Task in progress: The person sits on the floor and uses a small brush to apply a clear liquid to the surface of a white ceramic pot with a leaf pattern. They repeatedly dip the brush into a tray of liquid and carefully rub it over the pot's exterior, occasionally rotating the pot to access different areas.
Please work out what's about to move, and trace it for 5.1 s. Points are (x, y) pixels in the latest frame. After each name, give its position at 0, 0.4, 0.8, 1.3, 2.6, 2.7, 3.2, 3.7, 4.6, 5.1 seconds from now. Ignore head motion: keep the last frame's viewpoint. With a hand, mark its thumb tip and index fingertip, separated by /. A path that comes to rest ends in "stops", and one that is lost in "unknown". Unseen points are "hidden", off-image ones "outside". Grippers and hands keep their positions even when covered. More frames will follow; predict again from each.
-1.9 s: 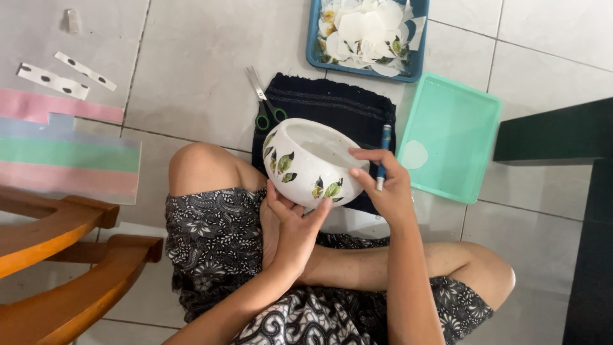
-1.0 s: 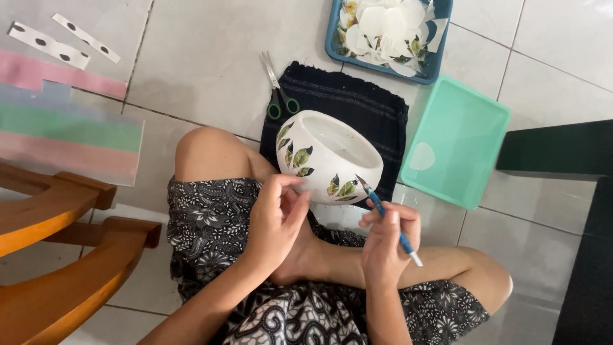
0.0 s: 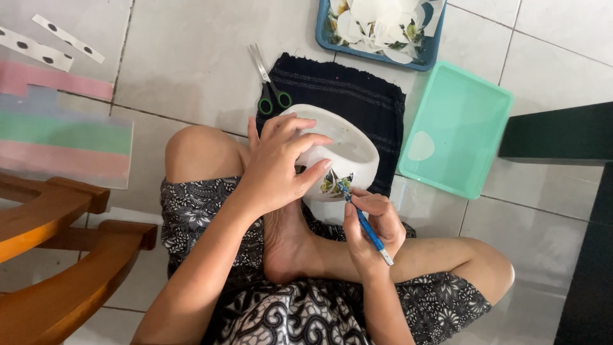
blue-handled craft tool: (363, 220) (356, 225) (358, 230) (363, 239) (401, 160) (403, 163) (402, 150) (433, 158) (449, 174) (446, 171)
left hand: (328, 165)/(328, 143) (329, 167)/(328, 146) (328, 167)/(327, 146) (328, 166)/(327, 147) (329, 167)/(326, 147) (329, 167)/(326, 147) (329, 168)/(326, 148) (346, 169)/(340, 161) outside (369, 8)/outside
right hand: (347, 203)/(354, 202) (340, 207)/(348, 206) (345, 213)/(351, 213) (349, 218)/(354, 220) (383, 173)/(390, 161) (385, 175)/(390, 164) (386, 166)/(387, 151) (411, 166)/(416, 158) (439, 169)/(447, 169) (436, 165)/(442, 167)

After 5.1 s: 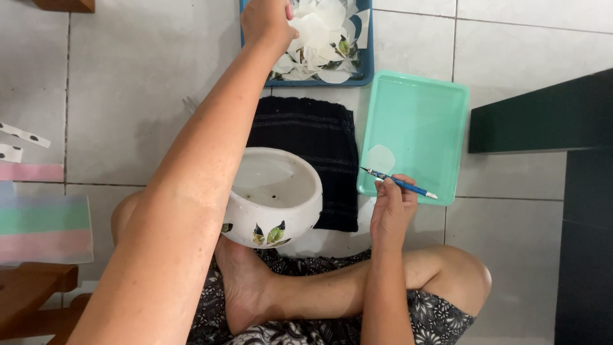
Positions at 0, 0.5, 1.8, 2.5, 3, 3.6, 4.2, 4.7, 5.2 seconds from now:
white ceramic pot with leaf pattern: (267, 197) (267, 197) (274, 187) (284, 146) (273, 152) (275, 152) (281, 149) (281, 147) (275, 147)
blue-handled craft tool: (399, 183) (400, 183) (408, 187) (356, 189) (321, 200) (320, 198) (332, 201) (336, 204) (325, 207)
left hand: (291, 34)/(286, 22) (293, 21)/(289, 23) (290, 174)/(278, 188) (275, 167)/(280, 174) (260, 179)/(271, 181) (263, 179)/(272, 180) (265, 172)/(272, 178) (260, 169)/(265, 175) (264, 174)/(259, 176)
right hand: (389, 179)/(396, 179) (390, 179)/(397, 179) (398, 179)/(405, 182) (335, 173)/(343, 171) (291, 191)/(295, 187) (292, 189)/(294, 184) (306, 189)/(307, 187) (309, 192)/(316, 188) (299, 193)/(307, 189)

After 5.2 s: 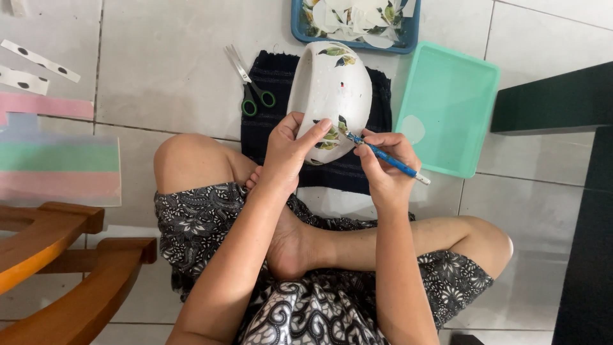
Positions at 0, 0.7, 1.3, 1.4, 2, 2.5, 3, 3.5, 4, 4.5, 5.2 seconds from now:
blue-handled craft tool: (386, 158) (392, 163) (364, 168) (363, 168) (345, 170) (347, 177) (351, 184) (361, 180) (379, 166) (387, 101) (399, 117)
left hand: (332, 121)/(321, 124) (331, 122)/(319, 127) (331, 119)/(320, 127) (330, 118)/(319, 127) (332, 116)/(318, 127) (332, 118)/(318, 127) (331, 118)/(317, 127) (334, 129)/(320, 128) (336, 129)/(320, 131) (341, 130)/(318, 130) (309, 114)/(306, 134)
right hand: (362, 143)/(368, 141) (369, 145)/(376, 147) (345, 144)/(357, 154) (344, 145)/(357, 153) (331, 148)/(341, 157) (334, 157)/(343, 165) (338, 164)/(346, 170) (342, 157)/(353, 164) (365, 137)/(363, 150) (362, 81)/(363, 107) (386, 96)/(374, 87)

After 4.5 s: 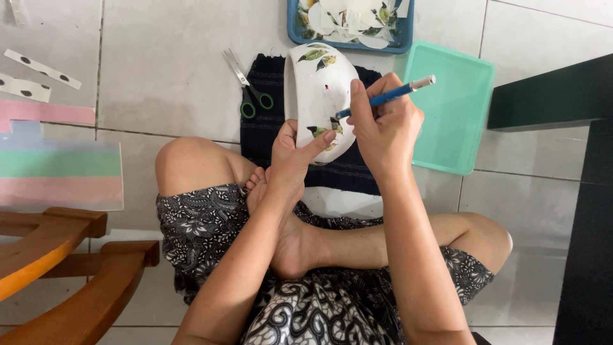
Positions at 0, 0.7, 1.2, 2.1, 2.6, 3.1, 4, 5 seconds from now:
white ceramic pot with leaf pattern: (324, 103) (323, 103) (324, 97) (301, 99) (307, 97) (310, 103) (320, 108) (309, 106)
blue-handled craft tool: (383, 99) (395, 115) (324, 129) outside outside (379, 147) (372, 136) (358, 139)
left hand: (339, 129)/(317, 130) (307, 115)/(305, 134) (304, 98)/(311, 96) (285, 105)/(286, 105) (292, 109)/(288, 117) (303, 98)/(290, 119) (302, 111)/(292, 127) (298, 108)/(283, 123)
right hand: (358, 80)/(360, 106) (382, 94)/(370, 86) (307, 115)/(306, 113) outside outside (382, 133)/(377, 119) (347, 124)/(348, 125) (331, 126)/(334, 127)

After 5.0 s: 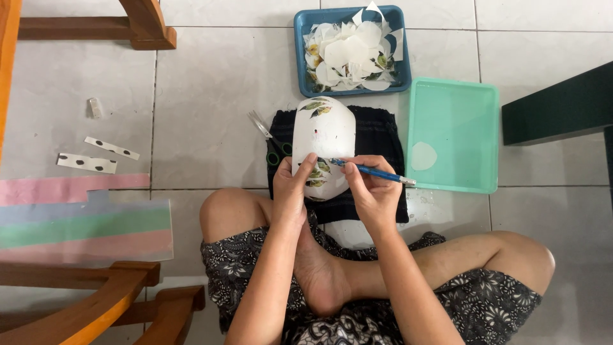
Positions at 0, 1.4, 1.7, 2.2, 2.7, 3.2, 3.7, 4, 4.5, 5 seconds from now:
white ceramic pot with leaf pattern: (324, 148) (314, 143) (313, 143) (316, 142) (325, 143) (323, 141) (321, 136) (319, 133) stops
blue-handled craft tool: (370, 171) (357, 190) (359, 195) (375, 185) (368, 137) (351, 139) (389, 58) (382, 62) (385, 46) (388, 30)
left hand: (315, 151)/(303, 165) (302, 140)/(298, 153) (299, 142)/(296, 155) (323, 150)/(303, 153) (333, 153)/(313, 155) (328, 150)/(310, 154) (323, 151)/(308, 153) (319, 153)/(310, 147) stops
right hand: (345, 162)/(347, 163) (338, 176)/(346, 176) (341, 180)/(348, 180) (366, 170)/(360, 164) (338, 137)/(347, 126) (333, 134)/(339, 137) (375, 48)/(373, 52) (380, 56)/(364, 47) (382, 66)/(359, 46) (368, 32)/(376, 33)

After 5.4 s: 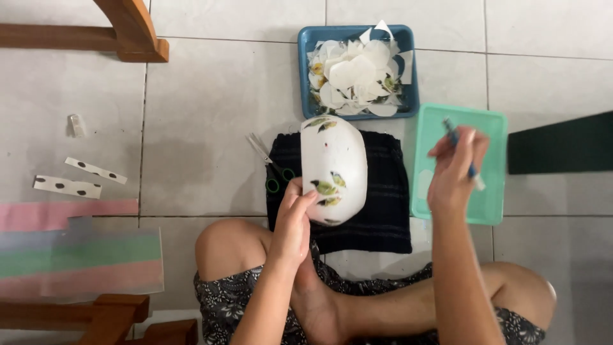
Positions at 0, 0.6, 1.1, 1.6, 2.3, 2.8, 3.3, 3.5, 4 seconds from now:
white ceramic pot with leaf pattern: (333, 171) (398, 222) (370, 218) (361, 222) stops
blue-handled craft tool: (463, 153) (492, 269) (434, 254) (425, 256) (433, 237) (439, 246) (439, 226) (437, 218) (440, 218)
left hand: (316, 188)/(316, 184) (412, 242)/(399, 204) (384, 233)/(365, 204) (374, 239)/(360, 209) (374, 242)/(360, 213) (370, 240)/(356, 212) (369, 240)/(356, 210) (366, 241)/(353, 210) (362, 239)/(350, 210)
right hand: (475, 133)/(461, 133) (475, 255)/(477, 243) (409, 245)/(413, 243) (397, 245)/(403, 244) (404, 233)/(407, 234) (409, 238)/(411, 238) (408, 227)/(418, 222) (407, 224)/(420, 218) (415, 221)/(424, 218)

